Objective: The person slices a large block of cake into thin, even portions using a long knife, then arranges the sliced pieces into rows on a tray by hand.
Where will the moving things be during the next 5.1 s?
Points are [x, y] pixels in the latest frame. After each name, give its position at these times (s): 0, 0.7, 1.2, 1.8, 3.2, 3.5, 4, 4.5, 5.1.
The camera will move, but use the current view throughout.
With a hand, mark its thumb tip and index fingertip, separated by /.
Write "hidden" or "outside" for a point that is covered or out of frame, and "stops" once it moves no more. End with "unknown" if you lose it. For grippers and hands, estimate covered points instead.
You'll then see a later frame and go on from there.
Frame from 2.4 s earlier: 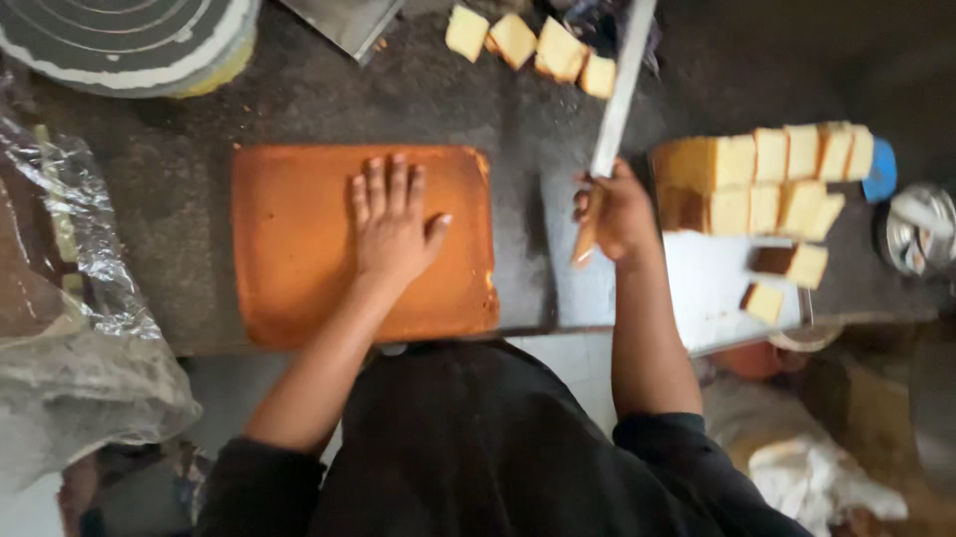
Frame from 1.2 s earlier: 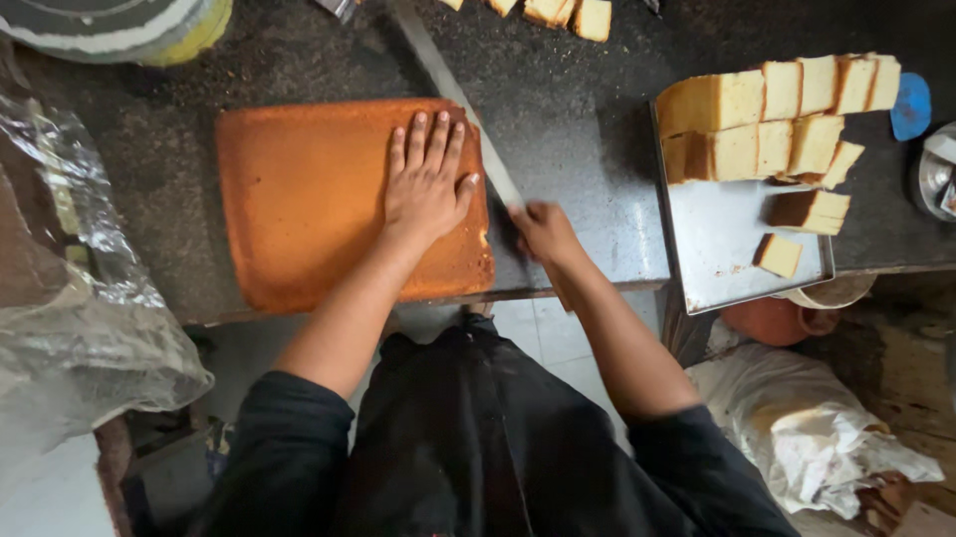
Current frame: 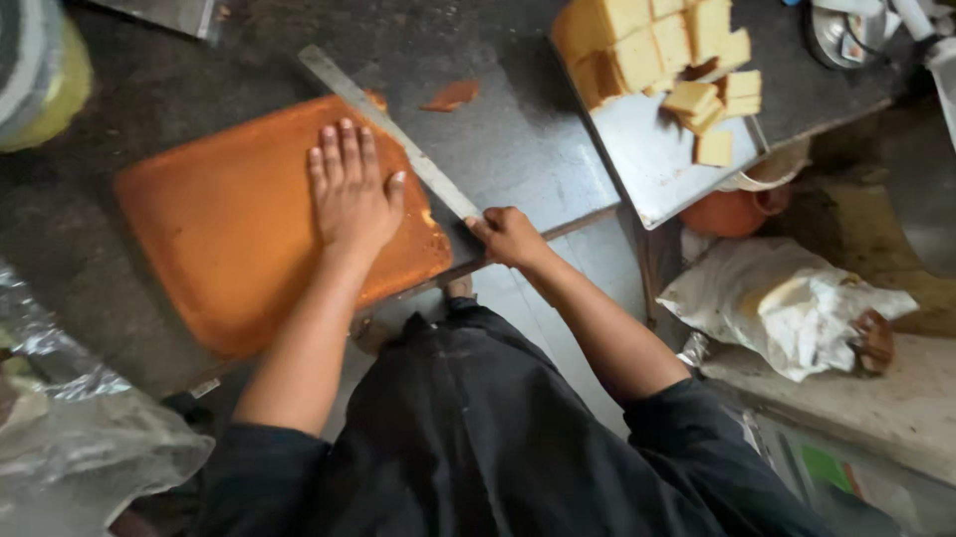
long knife with wooden handle: [418, 161] [440, 206] [432, 196] [428, 203] [416, 211] [392, 212] [395, 265] [361, 232] [370, 242]
left hand: [399, 170]/[360, 124] [407, 173]/[363, 126] [412, 190]/[369, 144] [414, 200]/[376, 154] [374, 232]/[327, 187] [380, 235]/[344, 189] [375, 236]/[338, 192] [359, 240]/[317, 199] [338, 256]/[291, 221]
right hand: [465, 209]/[481, 229] [471, 239]/[482, 261] [468, 255]/[481, 274] [465, 261]/[479, 280] [448, 283]/[458, 307] [429, 283]/[443, 303] [417, 294]/[433, 316] [392, 286]/[411, 302] [416, 301]/[430, 320]

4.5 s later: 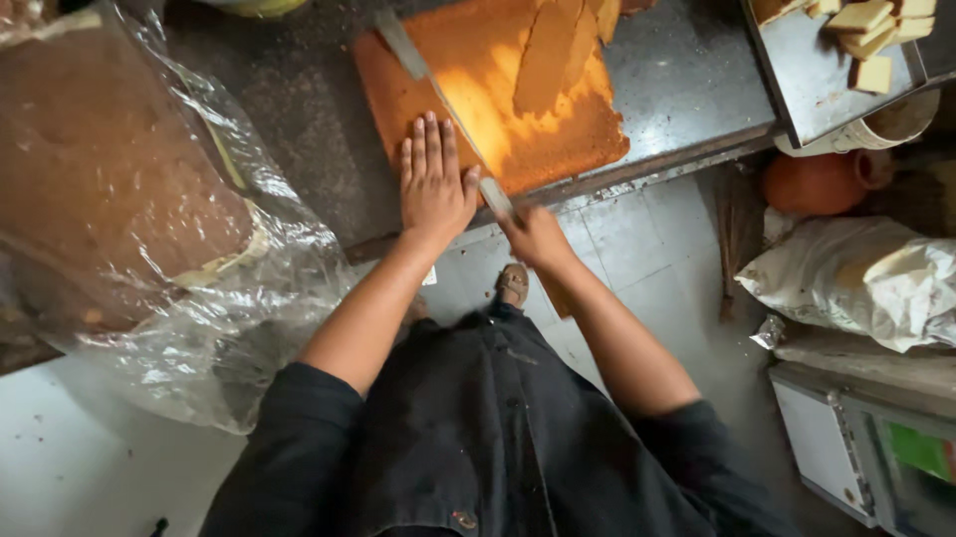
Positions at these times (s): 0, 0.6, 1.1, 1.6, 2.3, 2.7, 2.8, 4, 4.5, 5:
long knife with wooden handle: [475, 164] [479, 177] [474, 223] [481, 194] [546, 88] [622, 118] [613, 130] [522, 175] [524, 167] [513, 237]
brown cake crust trimmings: [562, 48] [562, 48] [562, 48] [562, 48] outside [554, 20] [547, 21] [541, 46] stops
left hand: [475, 170]/[441, 123] [454, 183]/[416, 142] [465, 184]/[431, 138] [443, 160]/[400, 107] [539, 181]/[509, 122] [510, 91]/[478, 52] [518, 76]/[505, 57] [547, 179]/[510, 123] [515, 199]/[485, 147] [507, 195]/[475, 142]
right hand: [498, 222]/[512, 241] [517, 242]/[526, 263] [490, 254]/[505, 267] [532, 248]/[546, 263] [565, 122]/[576, 136] [627, 166]/[626, 192] [621, 183]/[619, 206] [557, 234]/[569, 254] [555, 236]/[562, 257] [532, 256]/[541, 278]

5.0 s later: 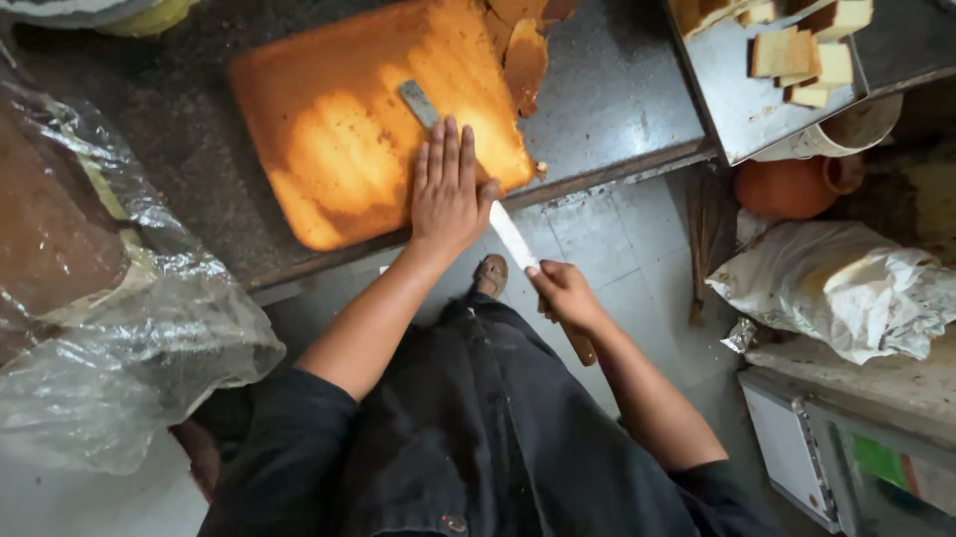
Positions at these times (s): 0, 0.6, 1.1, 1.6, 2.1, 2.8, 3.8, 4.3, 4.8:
long knife with wooden handle: [500, 224] [454, 147] [477, 216] [469, 184] [392, 174] [378, 183] [497, 101] [494, 107] [492, 190]
large rectangular cake slab: [382, 119] [382, 119] [382, 119] [382, 119] [382, 119] [382, 119] [406, 146] [366, 76] [362, 91]
left hand: [496, 179]/[463, 124] [476, 194]/[450, 142] [454, 202]/[422, 152] [446, 204]/[410, 155] [433, 216]/[400, 166] [419, 234]/[379, 185] [322, 161]/[281, 160] [431, 166]/[362, 126] [462, 202]/[449, 154]
right hand: [520, 243]/[529, 266] [490, 227]/[503, 248] [494, 243]/[503, 263] [490, 237]/[497, 259] [442, 236]/[459, 241] [431, 239]/[446, 243] [502, 198]/[498, 189] [520, 160]/[533, 177] [515, 242]/[524, 262]

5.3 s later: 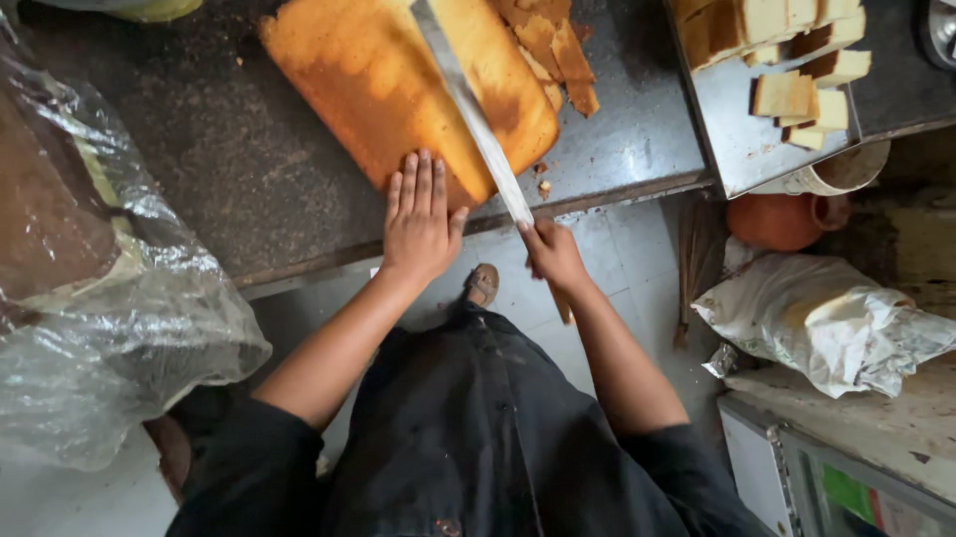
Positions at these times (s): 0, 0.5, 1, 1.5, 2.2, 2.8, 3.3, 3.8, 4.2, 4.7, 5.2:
long knife with wooden handle: [493, 157] [462, 179] [494, 213] [463, 207] [533, 144] [582, 29] [507, 163] [499, 216] [504, 220] [490, 183] [422, 172]
large rectangular cake slab: [412, 78] [412, 78] [412, 78] [412, 78] [446, 79] [450, 74] [420, 80] stops
left hand: [467, 205]/[434, 153] [474, 206]/[448, 156] [470, 208]/[443, 156] [468, 204]/[440, 155] [366, 14]/outside [389, 157]/[330, 141] [481, 165]/[461, 109] [482, 153]/[457, 96] [469, 173]/[442, 119] [452, 168]/[416, 118] [439, 191]/[409, 142]
right hand: [529, 241]/[535, 262] [502, 242]/[515, 261] [516, 247]/[524, 267] [492, 252]/[508, 273] [560, 200]/[574, 214] [583, 73]/[593, 85] [529, 226]/[536, 251] [514, 238]/[524, 262] [518, 241]/[524, 260] [508, 248]/[519, 271] [463, 240]/[481, 259]

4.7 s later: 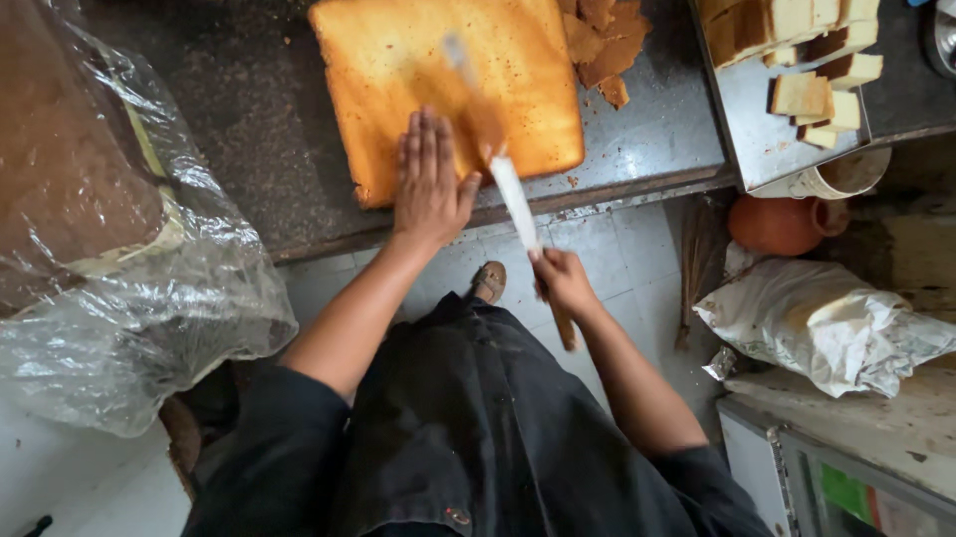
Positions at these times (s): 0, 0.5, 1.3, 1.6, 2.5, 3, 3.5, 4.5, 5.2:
long knife with wooden handle: [511, 191] [443, 177] [439, 213] [482, 168] [493, 201] outside outside [658, 44] [573, 93]
large rectangular cake slab: [451, 87] [451, 87] [451, 87] [451, 87] [451, 87] [473, 76] [511, 67] [431, 98] [394, 103]
left hand: [476, 175]/[443, 124] [461, 197]/[434, 147] [459, 207]/[425, 152] [469, 184]/[431, 128] [495, 152]/[455, 96] [373, 24]/[341, 18] [424, 30]/[400, 2] [420, 119]/[357, 84] [518, 113]/[492, 56]
right hand: [526, 256]/[535, 280] [482, 247]/[498, 266] [475, 252]/[491, 269] [522, 224]/[532, 241] [533, 242]/[544, 259] [649, 46]/[673, 32] [602, 9]/[610, 6] [666, 138]/[675, 116] [570, 173]/[569, 184]

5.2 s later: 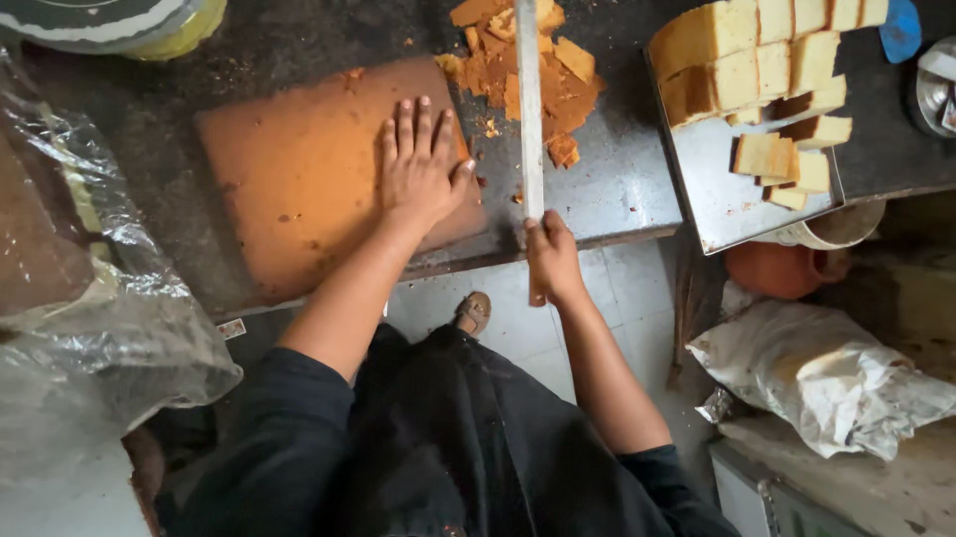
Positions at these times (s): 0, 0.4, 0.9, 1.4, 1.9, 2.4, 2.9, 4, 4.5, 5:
long knife with wooden handle: [532, 142] [480, 187] [479, 177] [485, 193] [475, 158] [484, 183] [488, 202] [496, 147] [493, 117] [444, 130]
large rectangular cake slab: [341, 176] [341, 176] [341, 176] [341, 176] [341, 176] [341, 176] [341, 176] [313, 195] [359, 188] [343, 160]
long cake edge strip: hidden hidden hidden hidden hidden [491, 126] [486, 128] [509, 127] [534, 123] [534, 123]
brown cake crust trimmings: [526, 75] [526, 75] [526, 75] [526, 75] [526, 75] [526, 75] [526, 75] [525, 70] [549, 56] [549, 56]
left hand: [472, 165]/[447, 110] [462, 148]/[446, 93] [462, 146]/[445, 94] [464, 145]/[447, 99] [462, 146]/[446, 95] [464, 145]/[445, 92] [463, 146]/[445, 93] [467, 263]/[452, 236] [313, 201]/[229, 170] [431, 106]/[413, 54]
right hand: [527, 219]/[527, 229] [497, 261]/[504, 234] [507, 273]/[509, 242] [509, 274]/[511, 245] [505, 257]/[510, 243] [511, 273]/[515, 262] [509, 277]/[511, 257] [519, 247]/[530, 243] [493, 187]/[499, 180] [462, 194]/[457, 148]

